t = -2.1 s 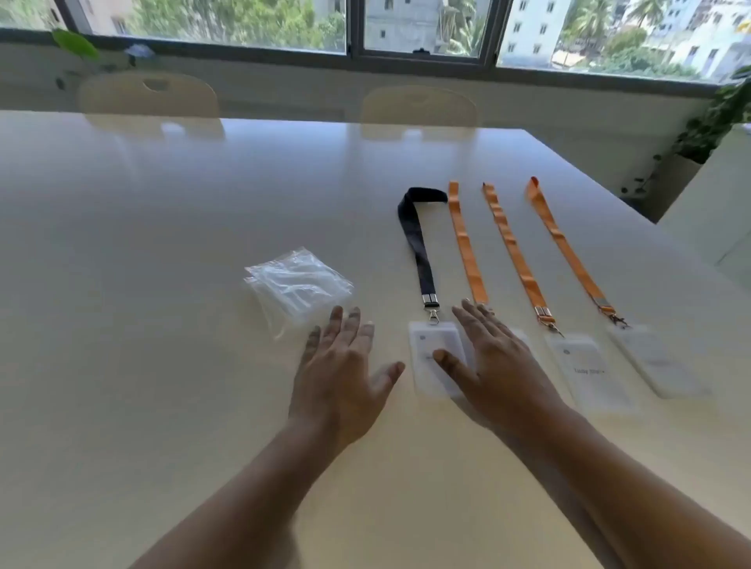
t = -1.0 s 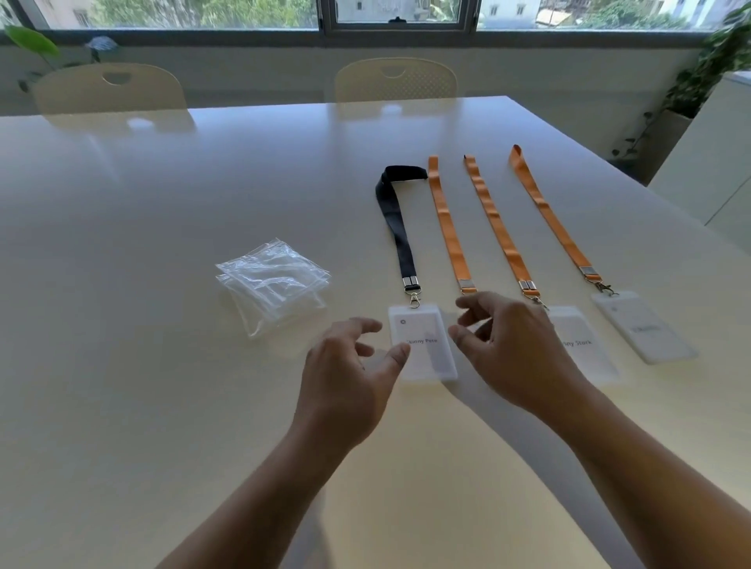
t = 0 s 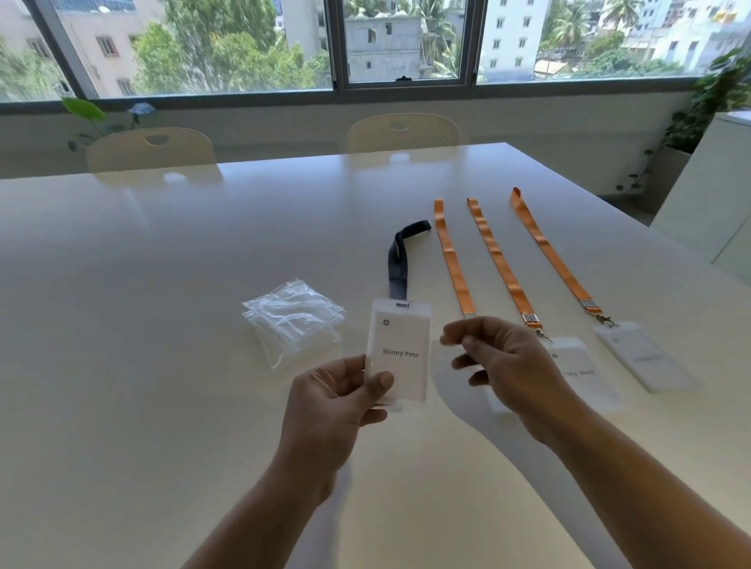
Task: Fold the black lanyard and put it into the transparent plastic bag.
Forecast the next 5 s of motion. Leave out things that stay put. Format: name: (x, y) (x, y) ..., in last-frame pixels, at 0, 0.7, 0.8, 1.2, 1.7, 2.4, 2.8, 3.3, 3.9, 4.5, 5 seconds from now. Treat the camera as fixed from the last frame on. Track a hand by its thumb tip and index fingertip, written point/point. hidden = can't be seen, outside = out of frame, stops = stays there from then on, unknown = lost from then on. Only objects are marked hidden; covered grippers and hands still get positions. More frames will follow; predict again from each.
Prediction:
black lanyard with badge: (399, 334) (386, 292) (378, 286) (364, 285) (352, 304) (388, 297) (406, 304) (392, 305) (348, 298) (374, 302) (371, 337)
left hand: (391, 377)/(386, 360) (365, 322)/(364, 320) (361, 317)/(356, 314) (367, 303)/(349, 312) (341, 312)/(327, 297) (370, 321)/(369, 295) (378, 328)/(383, 296) (372, 325)/(375, 290) (340, 319)/(328, 299) (364, 317)/(361, 290) (375, 325)/(358, 289)
right hand: (465, 336)/(445, 326) (365, 368)/(360, 405) (354, 370)/(346, 407) (372, 335)/(364, 365) (378, 351)/(387, 377) (403, 220)/(380, 220) (412, 239)/(385, 240) (375, 319)/(372, 299) (386, 343)/(395, 358) (398, 301)/(381, 294) (389, 339)/(398, 312)

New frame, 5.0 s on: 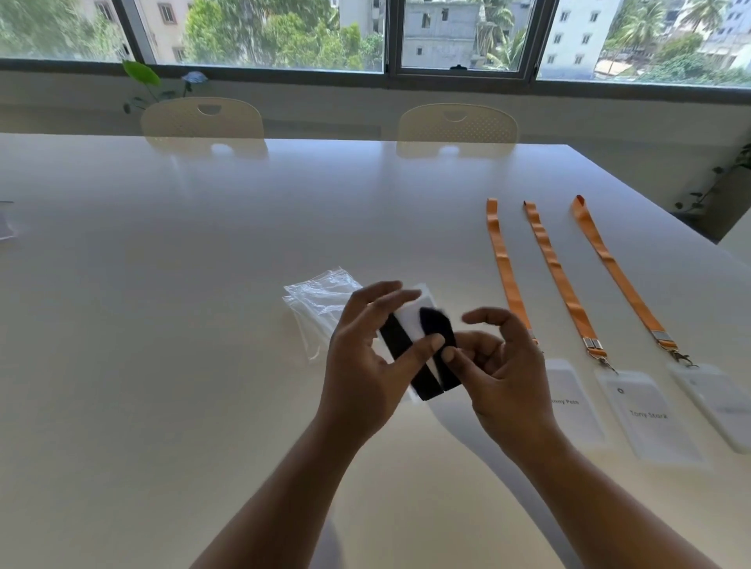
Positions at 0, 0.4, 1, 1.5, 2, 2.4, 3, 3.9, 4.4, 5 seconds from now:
black lanyard with badge: (420, 344) (422, 361) (417, 372) (436, 353) (447, 341) (448, 344) (464, 339) (468, 344) (462, 347) (460, 352)
transparent plastic zip bag: (322, 302) (322, 302) (322, 302) (322, 302) (338, 305) (343, 302) (416, 241) (457, 286) (441, 293) (443, 299)
left hand: (434, 335)/(419, 292) (422, 335)/(413, 341) (405, 316)/(392, 331) (371, 301)/(361, 295) (305, 287)/(283, 289) (292, 294)/(291, 295) (389, 253)/(369, 237) (460, 351)/(455, 332) (445, 337)/(443, 344) (440, 338)/(438, 348)
right hand: (445, 351)/(459, 323) (428, 359)/(441, 338) (426, 369)/(422, 313) (450, 351)/(439, 308) (459, 346)/(441, 309) (460, 345)/(440, 309) (462, 336)/(457, 316) (469, 334)/(455, 341) (463, 340)/(452, 338) (455, 345)/(450, 347)

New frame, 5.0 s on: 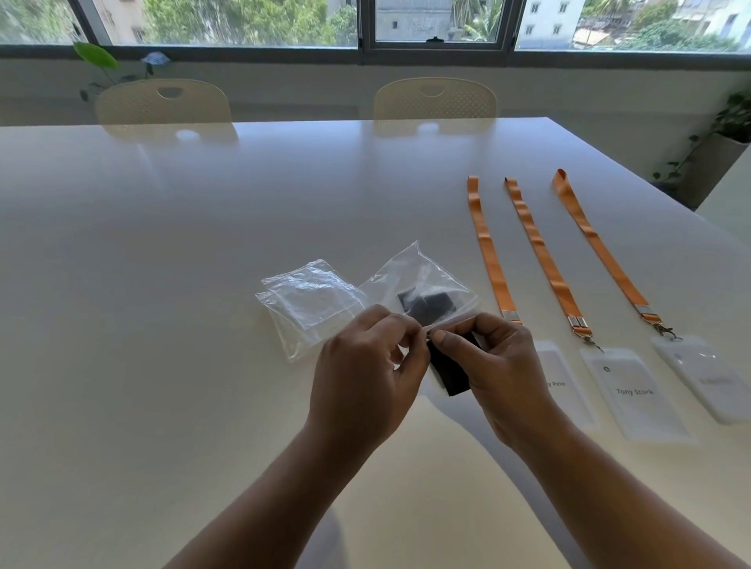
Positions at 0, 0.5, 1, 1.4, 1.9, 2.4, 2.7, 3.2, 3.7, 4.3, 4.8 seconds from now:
black lanyard with badge: (442, 341) (451, 340) (448, 345) (443, 338) (454, 310) (481, 224) (440, 192) (408, 245) (410, 286) (401, 336) (402, 345)
transparent plastic zip bag: (417, 291) (416, 287) (411, 292) (392, 282) (321, 281) (351, 324) (369, 339) (360, 343) (367, 352) (359, 345) (374, 347)
left hand: (420, 329)/(419, 340) (418, 327)/(415, 338) (389, 310)/(401, 310) (427, 328)/(398, 280) (404, 304)/(372, 262) (416, 323)/(402, 291) (419, 333)/(409, 289) (410, 314)/(372, 243) (400, 297)/(414, 307) (396, 291)/(408, 297) (395, 291)/(405, 295)
right hand: (436, 334)/(432, 337) (441, 322)/(443, 332) (445, 316)/(441, 332) (452, 318)/(433, 309) (458, 317)/(448, 284) (485, 233)/(490, 200) (445, 197)/(444, 160) (430, 211)/(419, 236) (415, 246)/(405, 210) (401, 272)/(399, 277) (434, 289)/(441, 311)

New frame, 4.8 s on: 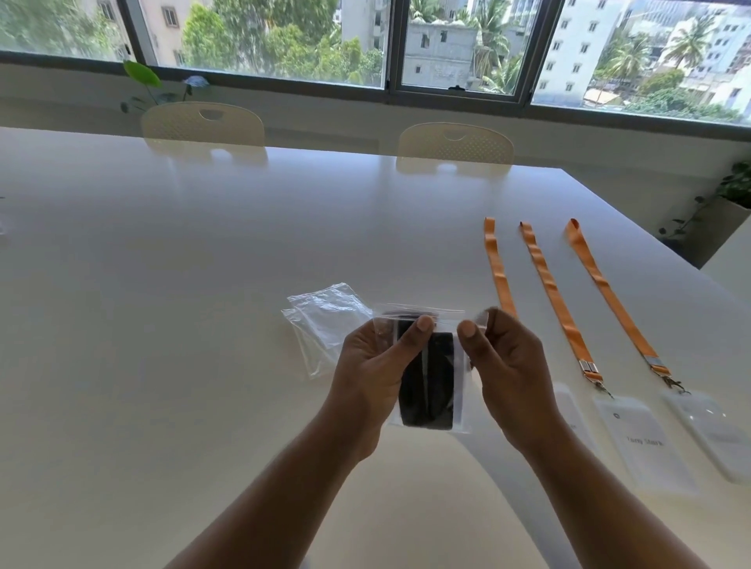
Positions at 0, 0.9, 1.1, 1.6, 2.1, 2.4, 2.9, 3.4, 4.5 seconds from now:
black lanyard with badge: (428, 372) (448, 391) (443, 393) (443, 386) (451, 402) (447, 395) (439, 390) (419, 374) (434, 306)
transparent plastic zip bag: (426, 370) (445, 386) (441, 389) (444, 382) (447, 397) (444, 391) (438, 386) (418, 370) (431, 305)
left hand: (427, 320)/(432, 325) (418, 322)/(428, 338) (413, 321)/(422, 343) (427, 325)/(433, 338) (437, 346)/(439, 358) (428, 331)/(436, 346) (408, 314)/(432, 333) (380, 305)/(398, 318) (415, 368)/(388, 316)
right hand: (467, 322)/(464, 344) (499, 326)/(482, 365) (490, 324)/(487, 368) (472, 339)/(474, 349) (465, 347)/(467, 352) (482, 338)/(468, 348) (490, 333)/(482, 356) (445, 360)/(464, 295) (441, 303)/(440, 283)

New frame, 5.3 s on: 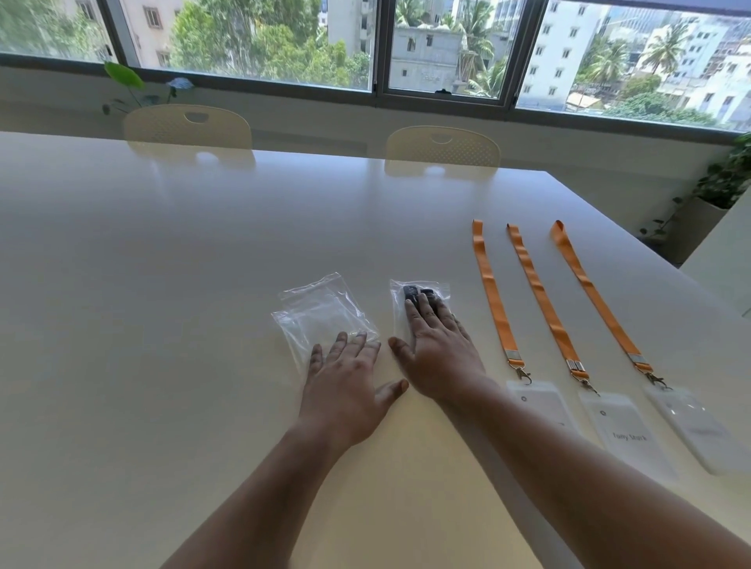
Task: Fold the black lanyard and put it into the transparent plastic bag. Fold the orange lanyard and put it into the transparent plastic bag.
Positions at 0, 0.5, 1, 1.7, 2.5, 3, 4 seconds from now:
orange lanyard with badge: (509, 345) (509, 345) (509, 345) (509, 345) (561, 404) (524, 378) (492, 361)
left hand: (403, 371)/(376, 327) (404, 372)/(378, 330) (406, 370)/(380, 325) (468, 421)/(451, 354) (473, 435)/(453, 374) (488, 400)/(475, 379) (457, 370)/(457, 359)
right hand: (394, 334)/(412, 290) (395, 334)/(413, 290) (398, 330)/(416, 283) (506, 370)/(527, 338) (520, 420)/(568, 378) (486, 388)/(533, 334) (468, 412)/(451, 408)

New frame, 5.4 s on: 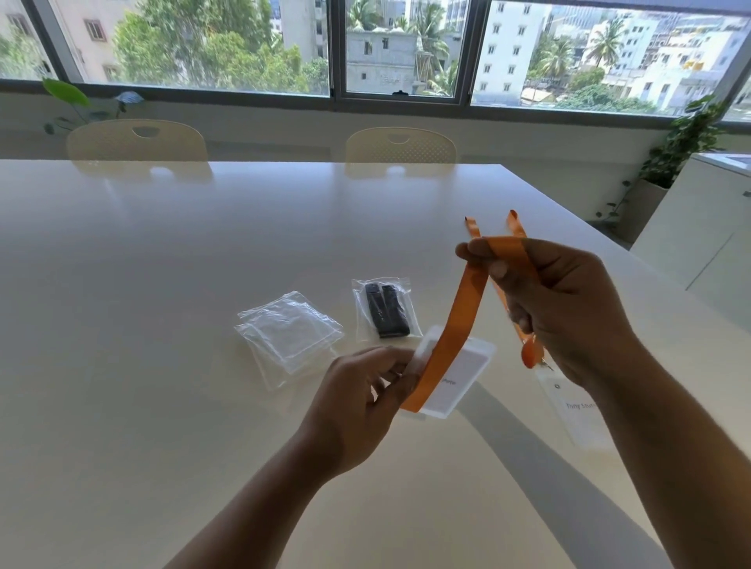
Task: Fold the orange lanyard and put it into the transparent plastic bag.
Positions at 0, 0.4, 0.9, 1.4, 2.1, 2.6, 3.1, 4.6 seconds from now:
orange lanyard with badge: (449, 355) (441, 354) (376, 312) (390, 327) (400, 343) (381, 375) (377, 378) (384, 391)
left hand: (415, 372)/(434, 362) (414, 361)/(429, 347) (362, 327)/(364, 317) (374, 339)/(376, 335) (392, 349)/(382, 334) (386, 335)/(373, 317) (368, 326)/(375, 333) (375, 335)/(375, 339)
right hand: (498, 260)/(474, 245) (443, 334)/(440, 329) (421, 381)/(419, 391) (450, 359)/(437, 370) (419, 332)/(415, 314) (391, 364)/(413, 348) (377, 374)/(363, 378) (381, 376)/(367, 358)

